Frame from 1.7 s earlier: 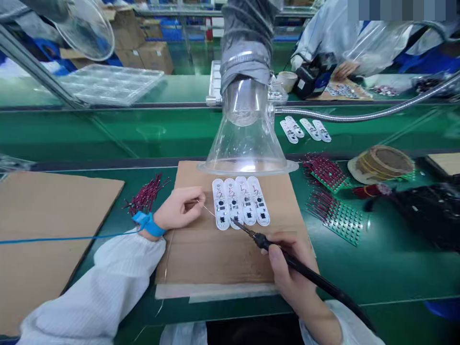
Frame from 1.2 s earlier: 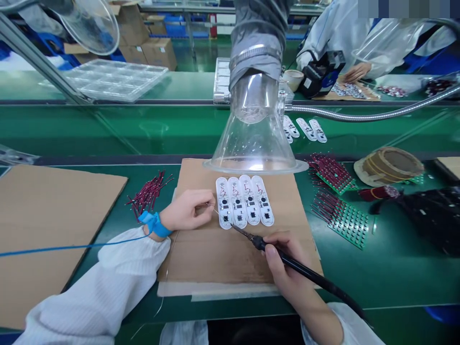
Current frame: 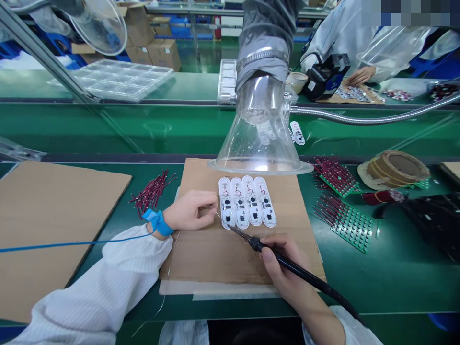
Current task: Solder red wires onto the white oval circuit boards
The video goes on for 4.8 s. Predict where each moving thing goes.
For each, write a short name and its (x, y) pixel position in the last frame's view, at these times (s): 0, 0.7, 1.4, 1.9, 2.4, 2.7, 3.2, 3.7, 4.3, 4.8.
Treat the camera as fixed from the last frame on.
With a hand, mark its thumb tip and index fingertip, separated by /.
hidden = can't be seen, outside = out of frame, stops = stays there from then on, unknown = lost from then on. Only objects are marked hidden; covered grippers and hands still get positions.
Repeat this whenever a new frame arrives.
black soldering iron: (285, 262) (291, 259) (338, 227) (340, 230) (334, 231) (341, 233) (339, 233) (342, 235) (317, 228) (313, 222)
thin silver solder wire: (218, 216) (219, 212) (205, 200) (204, 194) (203, 188) (203, 184) hidden hidden (192, 143) hidden
pair of white oval circuit boards: (264, 132) (264, 132) (264, 132) (234, 128) (213, 125) (195, 157) (229, 199) stops
pair of white oval circuit boards: (295, 132) (295, 132) (295, 132) (295, 132) (295, 132) (295, 132) (295, 132) (295, 132) (295, 132) (206, 126)
left hand: (212, 209)/(209, 216) (212, 205)/(211, 211) (209, 133)/(208, 151) unknown
right hand: (262, 246)/(262, 244) (272, 246)/(271, 240) (327, 219)/(323, 210) (333, 220)/(320, 210) (327, 220)/(318, 212) (336, 224)/(326, 215) (324, 225)/(322, 214) (328, 226)/(321, 214) (304, 215)/(300, 206) (305, 214)/(296, 204)

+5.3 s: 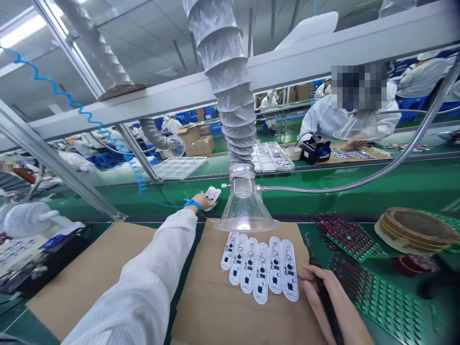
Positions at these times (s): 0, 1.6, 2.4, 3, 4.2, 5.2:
black soldering iron: (322, 292) (291, 317) (329, 303) (336, 307) (314, 283) (290, 282)
thin silver solder wire: hidden (239, 322) (207, 310) (196, 245) (214, 246) (211, 246)
pair of white oval circuit boards: (255, 269) (255, 269) (255, 269) (255, 269) (259, 265) (252, 261)
pair of white oval circuit boards: (283, 268) (283, 268) (283, 268) (283, 268) (276, 254) (271, 251)
pair of white oval circuit boards: (212, 196) (212, 251) (212, 251) (212, 251) (217, 258) (216, 258)
left hand: (214, 204)/(207, 205) (244, 318)/outside (158, 323)/outside (193, 245)/(197, 254) (211, 247)/(211, 250) (208, 245)/(208, 248)
right hand: (312, 286)/(303, 267) (269, 322)/(267, 303) (312, 287)/(306, 297) (310, 283)/(303, 285) (294, 267)/(298, 264) (273, 272)/(273, 270)

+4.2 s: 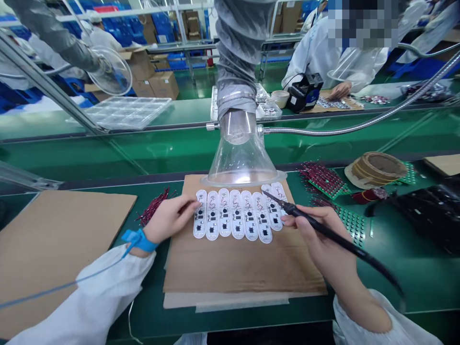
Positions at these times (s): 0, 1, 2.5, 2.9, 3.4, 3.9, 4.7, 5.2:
black soldering iron: (316, 225) (286, 226) (285, 228) (271, 222) (268, 222) (270, 222) (263, 224) (256, 226)
thin silver solder wire: (201, 203) (198, 204) (189, 197) (191, 198) (193, 200) (193, 200) (193, 201) (187, 198)
pair of white oval circuit boards: (256, 216) (242, 209) stops
left hand: (198, 205)/(199, 208) (194, 203)/(195, 207) (185, 197)/(185, 200) (185, 197)/(185, 200) (186, 198)/(186, 200) (186, 198)/(186, 201) (186, 199)/(186, 202) (179, 195)/(178, 198)
right hand: (298, 214)/(298, 210) (268, 219)/(267, 217) (268, 218)/(268, 217) (253, 214)/(253, 216) (250, 214)/(250, 216) (252, 213)/(253, 216) (244, 216)/(246, 217) (240, 217)/(239, 218)

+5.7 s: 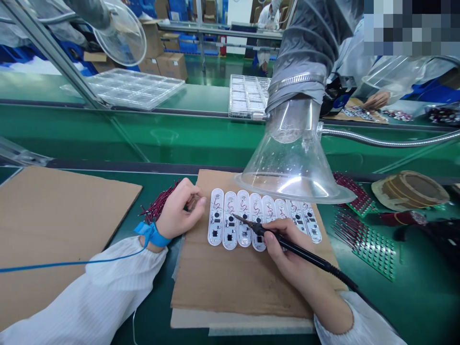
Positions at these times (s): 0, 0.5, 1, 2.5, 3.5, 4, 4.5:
black soldering iron: (286, 243) (282, 243) (282, 244) (262, 236) (341, 247) outside (369, 313)
thin silver solder wire: (209, 201) (208, 202) (208, 203) (200, 198) (203, 199) (213, 208) (235, 238)
left hand: (202, 196)/(201, 201) (198, 194)/(198, 199) (198, 194)/(198, 200) (192, 191)/(192, 197) (195, 197)/(196, 201) (209, 206)/(205, 214) (226, 230)/(230, 239)
right hand: (267, 230)/(266, 231) (263, 230)/(261, 231) (262, 232)/(261, 231) (242, 225)/(241, 225) (316, 228)/(313, 225) outside (327, 285)/(331, 280)

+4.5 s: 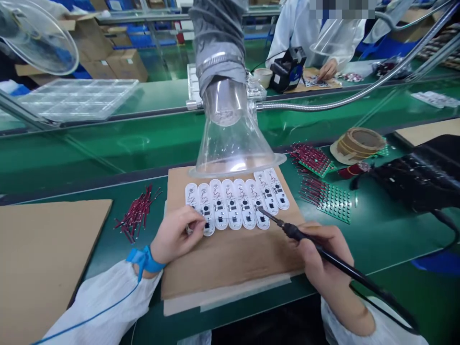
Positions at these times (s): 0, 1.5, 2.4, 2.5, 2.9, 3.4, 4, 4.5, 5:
black soldering iron: (321, 251) (294, 258) (292, 259) (291, 260) (284, 255) (281, 254) (276, 253) (275, 253) (271, 253)
left hand: (200, 218)/(204, 224) (208, 221)/(212, 225) (209, 222)/(213, 225) (209, 222)/(213, 225) (198, 216)/(199, 220) (200, 219)/(202, 222) (202, 220)/(204, 223) stops
right hand: (291, 240)/(294, 235) (275, 246)/(276, 245) (271, 248)/(272, 245) (270, 248)/(272, 245) (267, 245)/(266, 240) (262, 242)/(262, 241) (259, 243)/(260, 242) (257, 244)/(259, 240) (252, 246)/(254, 242)

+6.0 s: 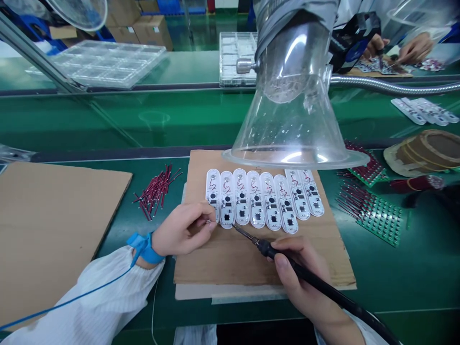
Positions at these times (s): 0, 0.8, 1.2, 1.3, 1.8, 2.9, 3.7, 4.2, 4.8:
black soldering iron: (296, 267) (294, 267) (291, 265) (288, 266) (287, 265) (274, 253) (271, 251) (268, 251) (293, 246)
thin silver solder wire: (219, 223) (219, 223) (219, 223) (219, 223) (219, 222) (206, 215) (204, 216) (204, 216) (201, 209)
left hand: (211, 221)/(213, 227) (212, 221)/(213, 226) (211, 222)/(213, 227) (211, 221)/(213, 226) (208, 221)/(211, 226) (200, 215)/(201, 218) (199, 217)/(200, 220) (197, 217)/(198, 221) (191, 210)/(191, 210)
right hand: (274, 251)/(273, 250) (270, 252)/(270, 247) (266, 253)/(266, 246) (264, 254)/(265, 247) (263, 257)/(263, 247) (255, 240)/(255, 238) (250, 242)/(251, 238) (248, 246)/(248, 238) (279, 245)/(272, 228)

